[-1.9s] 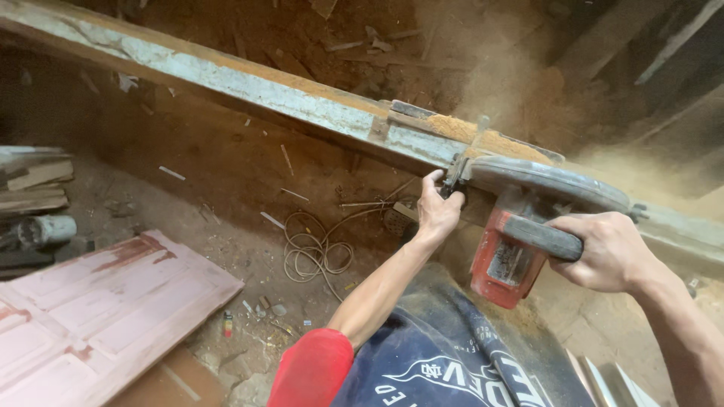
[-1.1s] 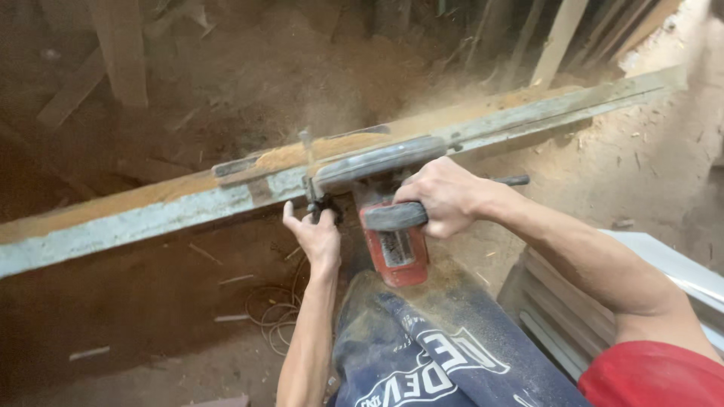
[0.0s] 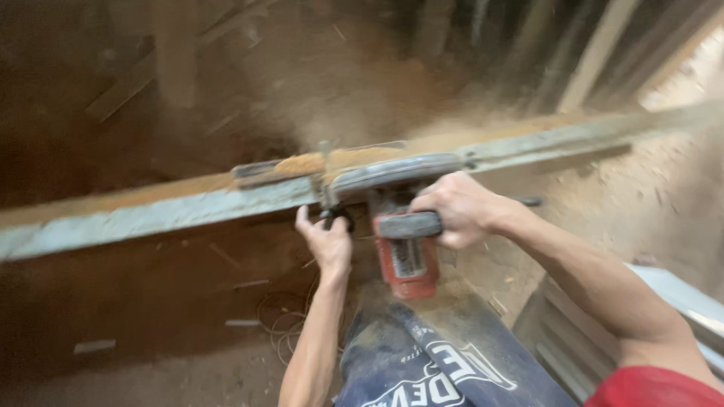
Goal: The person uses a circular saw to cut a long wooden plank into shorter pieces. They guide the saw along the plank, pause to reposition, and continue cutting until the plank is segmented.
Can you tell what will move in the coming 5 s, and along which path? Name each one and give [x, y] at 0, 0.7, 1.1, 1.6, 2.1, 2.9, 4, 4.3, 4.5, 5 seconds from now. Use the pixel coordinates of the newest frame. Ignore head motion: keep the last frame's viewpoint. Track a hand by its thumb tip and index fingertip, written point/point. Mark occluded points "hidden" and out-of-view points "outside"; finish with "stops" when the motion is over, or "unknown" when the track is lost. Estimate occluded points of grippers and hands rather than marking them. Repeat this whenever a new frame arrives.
red and grey circular saw: [398, 205] [378, 192] [372, 194] [353, 210] [330, 217] [292, 222] [239, 236] [227, 236] [215, 236] [197, 238]
left hand: [341, 219]/[309, 205] [325, 209]/[293, 201] [318, 210]/[295, 200] [305, 220]/[276, 211] [282, 226]/[256, 218] [250, 231]/[225, 222] [205, 240]/[180, 234] [196, 241]/[173, 232] [186, 241]/[161, 234] [172, 244]/[144, 235]
right hand: [434, 234]/[415, 220] [411, 221]/[401, 202] [409, 214]/[395, 199] [381, 235]/[369, 219] [353, 247]/[336, 227] [305, 253]/[291, 236] [238, 270]/[232, 259] [223, 270]/[216, 260] [208, 272]/[201, 261] [185, 277]/[179, 266]

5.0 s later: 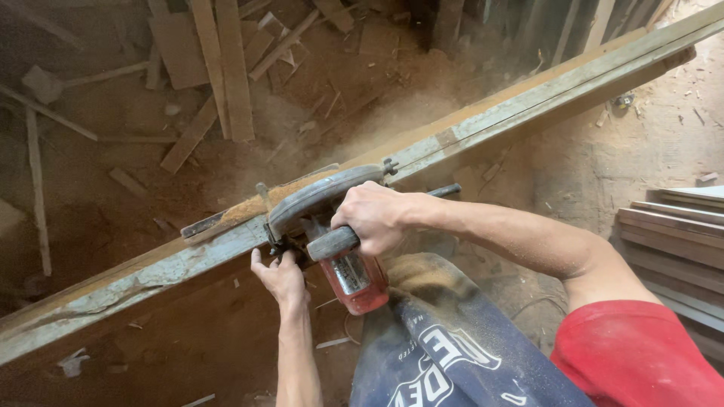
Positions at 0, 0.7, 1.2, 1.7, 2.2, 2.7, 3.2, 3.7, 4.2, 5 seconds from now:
red and grey circular saw: [330, 226] [334, 237] [330, 236] [318, 243] [310, 247] [294, 254] [282, 266] [246, 295] [237, 298] [214, 284]
left hand: [290, 249]/[256, 250] [289, 261]/[263, 253] [285, 260]/[252, 260] [275, 265]/[244, 265] [268, 270]/[244, 265] [254, 276]/[216, 281] [245, 286]/[217, 279] [215, 308]/[185, 302] [207, 314]/[179, 309] [192, 296]/[153, 298]
right hand: [361, 245]/[350, 238] [369, 250]/[345, 246] [357, 260]/[338, 244] [343, 265]/[322, 249] [335, 271]/[315, 255] [321, 278]/[302, 262] [300, 295]/[280, 277] [255, 328]/[239, 317] [240, 335]/[227, 324] [227, 314]/[213, 298]

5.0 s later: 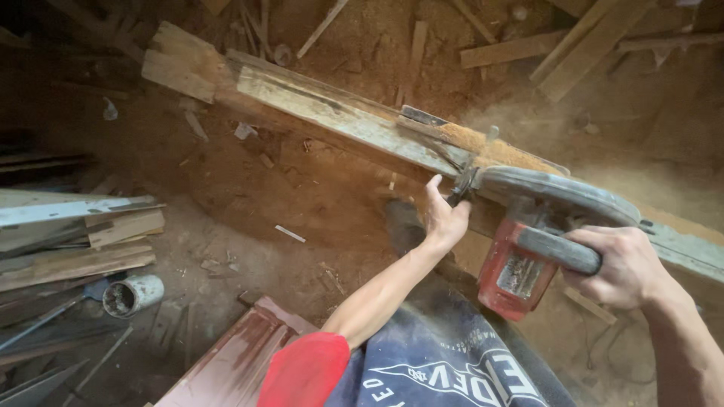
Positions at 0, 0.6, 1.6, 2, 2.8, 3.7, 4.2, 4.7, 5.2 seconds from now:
red and grey circular saw: [537, 224] [519, 219] [453, 207] [440, 195] [420, 188] [419, 187] [405, 178] [390, 178] [382, 187]
left hand: [466, 199]/[435, 171] [449, 197]/[424, 169] [392, 185]/[379, 162] [388, 181]/[382, 158] [370, 174]/[357, 151] [371, 169]/[357, 146] [358, 163]/[345, 139] [346, 164]/[333, 143] [338, 172]/[324, 152]
right hand: [566, 271]/[561, 246] [540, 262]/[538, 238] [471, 244]/[464, 222] [452, 237]/[448, 217] [432, 229]/[427, 208] [429, 220]/[425, 198] [418, 210]/[409, 188] [391, 209]/[387, 186] [378, 217]/[372, 191]

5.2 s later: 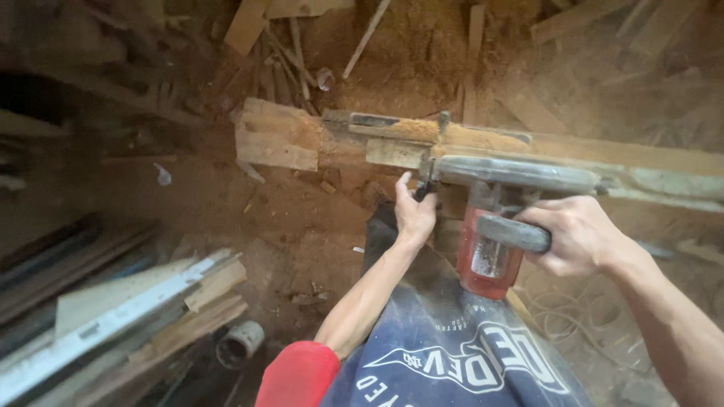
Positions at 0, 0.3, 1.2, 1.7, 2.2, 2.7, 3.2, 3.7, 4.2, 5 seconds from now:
red and grey circular saw: [501, 209] [489, 212] [489, 214] [487, 207] [476, 208] [462, 203] [428, 195] [336, 203] [491, 194] [572, 170]
left hand: [431, 195]/[405, 175] [422, 198]/[408, 175] [423, 199]/[398, 181] [427, 195]/[401, 176] [416, 194]/[391, 177] [404, 189]/[383, 173] [378, 183]/[359, 168] [281, 198]/[265, 182] [354, 248]/[326, 230] [621, 184]/[540, 173]
right hand: [528, 252]/[513, 225] [520, 256]/[512, 235] [521, 255]/[504, 231] [523, 248]/[512, 226] [510, 247]/[499, 227] [490, 242]/[479, 221] [446, 237]/[439, 216] [353, 250]/[327, 219] [517, 250]/[491, 210] [689, 137]/[668, 157]

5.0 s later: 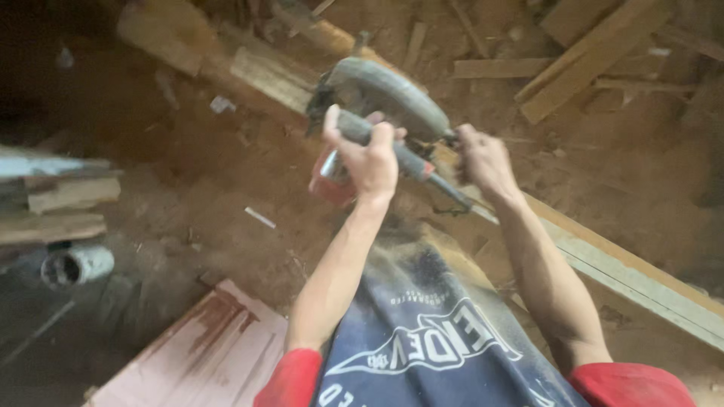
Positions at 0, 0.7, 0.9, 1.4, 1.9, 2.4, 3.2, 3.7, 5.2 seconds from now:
red and grey circular saw: [368, 119] [368, 125] [369, 130] [372, 127] [375, 129] [381, 128] [380, 123] [390, 106] outside
left hand: [383, 128]/[337, 108] [366, 131]/[323, 110] [375, 127]/[330, 108] [392, 132]/[343, 115] [394, 145]/[349, 122] [414, 149]/[366, 129] [397, 155]/[367, 125] [280, 187]/[276, 181] [528, 207]/[527, 180]
right hand: [464, 129]/[454, 147] [438, 149]/[444, 145] [456, 142]/[453, 135] [455, 134]/[461, 101] [448, 141]/[449, 135] [450, 158]/[459, 140] [396, 176]/[392, 151] [386, 156]/[393, 133] outside

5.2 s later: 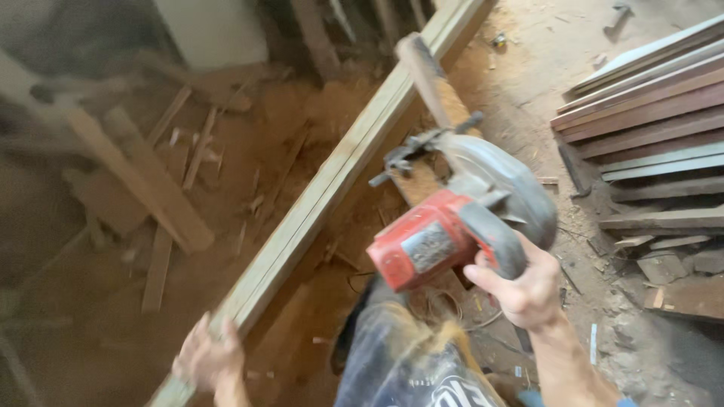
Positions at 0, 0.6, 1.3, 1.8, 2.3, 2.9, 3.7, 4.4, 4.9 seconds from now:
red and grey circular saw: [469, 215] [630, 57] outside outside outside outside outside [480, 17] [464, 35]
left hand: [226, 321]/[203, 317] [439, 150]/[436, 147] outside/[515, 7] outside outside outside/[494, 1] [491, 19]/[467, 30] [456, 57]/[434, 61] [436, 92]/[419, 94]
right hand: [474, 272]/[480, 247] [633, 82]/[636, 61] outside outside outside outside outside outside outside

